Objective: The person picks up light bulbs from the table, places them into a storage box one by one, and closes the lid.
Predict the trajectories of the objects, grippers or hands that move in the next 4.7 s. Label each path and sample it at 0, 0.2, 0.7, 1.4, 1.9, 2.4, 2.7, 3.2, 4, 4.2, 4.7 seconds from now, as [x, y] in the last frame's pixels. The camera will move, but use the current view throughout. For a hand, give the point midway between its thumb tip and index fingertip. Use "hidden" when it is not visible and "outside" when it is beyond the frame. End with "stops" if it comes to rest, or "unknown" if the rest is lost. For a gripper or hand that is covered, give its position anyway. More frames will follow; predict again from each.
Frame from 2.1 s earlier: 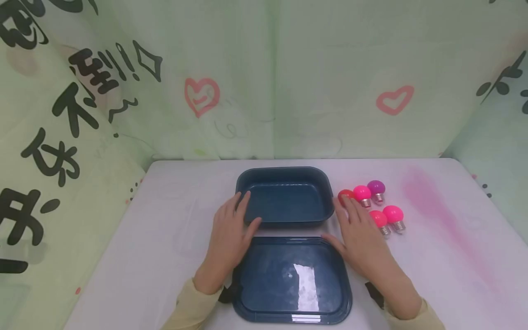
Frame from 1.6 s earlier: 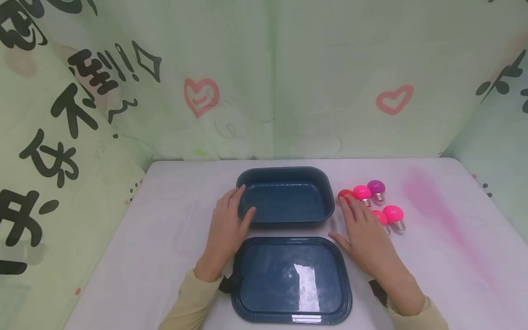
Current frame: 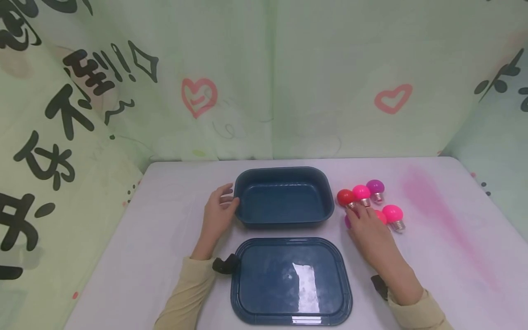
purple light bulb: [348, 222] [348, 222] [348, 222] [347, 219] [344, 209] [337, 200] [327, 196] [309, 194] [283, 195] [277, 196] [265, 198]
right hand: [352, 222] [351, 223] [350, 222] [348, 220] [347, 211] [340, 204] [331, 199] [313, 198] [288, 196] [282, 196] [271, 199]

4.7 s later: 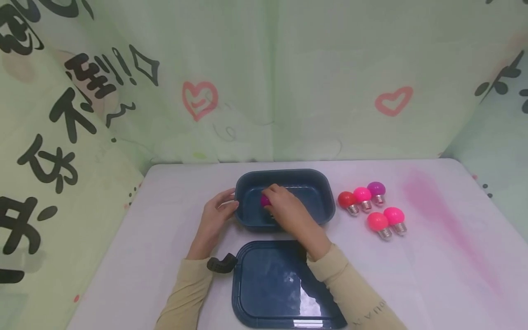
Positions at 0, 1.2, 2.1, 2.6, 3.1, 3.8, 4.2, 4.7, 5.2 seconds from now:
purple light bulb: [266, 200] [254, 202] [249, 205] stops
right hand: [271, 201] [260, 201] [263, 196] [276, 195] [292, 197] [312, 195] [323, 193] [334, 193] [341, 194]

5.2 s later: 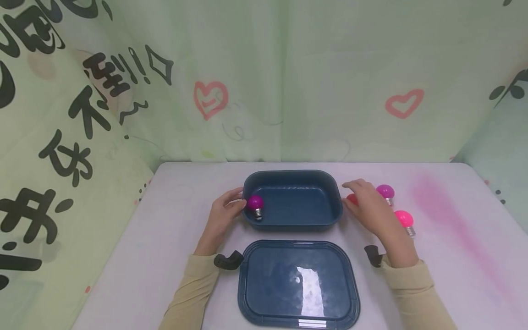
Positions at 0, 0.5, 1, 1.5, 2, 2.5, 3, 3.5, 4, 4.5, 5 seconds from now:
red light bulb: [352, 199] [352, 200] [353, 201] [352, 201] [351, 198] [351, 194] [347, 186] [337, 182] [321, 183] [306, 187] [295, 191]
right hand: [349, 195] [353, 198] [354, 202] [354, 202] [354, 201] [355, 194] [352, 188] [340, 185] [325, 184] [311, 188] [299, 192]

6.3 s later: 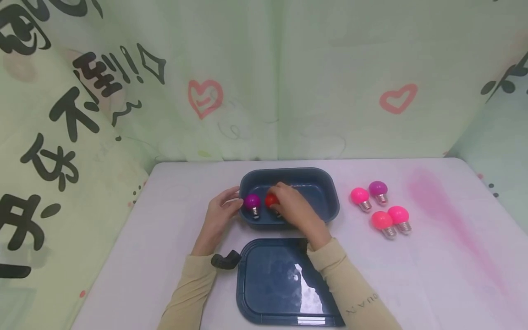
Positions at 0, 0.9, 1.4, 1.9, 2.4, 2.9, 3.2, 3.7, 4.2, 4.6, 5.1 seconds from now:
right hand: [277, 200] [274, 198] [276, 197] [288, 195] [307, 194] [322, 193] [327, 190] [340, 186] [351, 186] [356, 189] [357, 195]

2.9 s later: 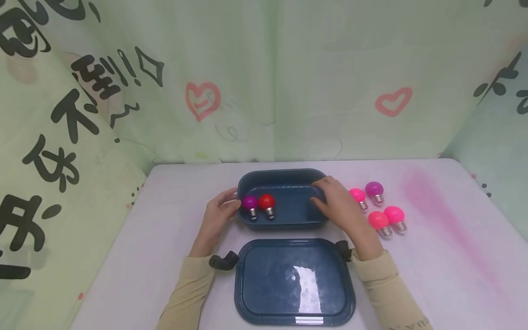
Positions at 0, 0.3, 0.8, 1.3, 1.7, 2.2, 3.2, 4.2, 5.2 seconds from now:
pink light bulb: [358, 196] [358, 196] [358, 196] [358, 196] [358, 196] [352, 196] [346, 191] [331, 187] [303, 193]
right hand: [319, 193] [323, 191] [337, 187] [347, 187] [352, 189] [354, 196] [349, 189] [334, 187] [308, 192]

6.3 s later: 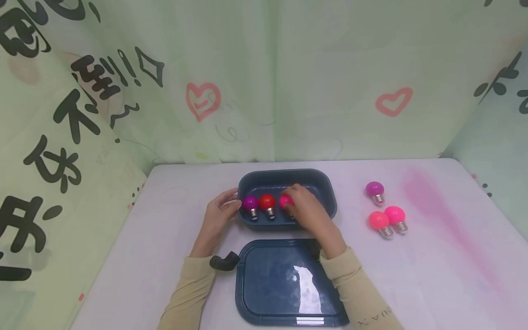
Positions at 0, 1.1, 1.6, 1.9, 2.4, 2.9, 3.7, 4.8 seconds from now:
right hand: [291, 201] [301, 193] [314, 190] [322, 190] [336, 194] [351, 199] [367, 207] [375, 219]

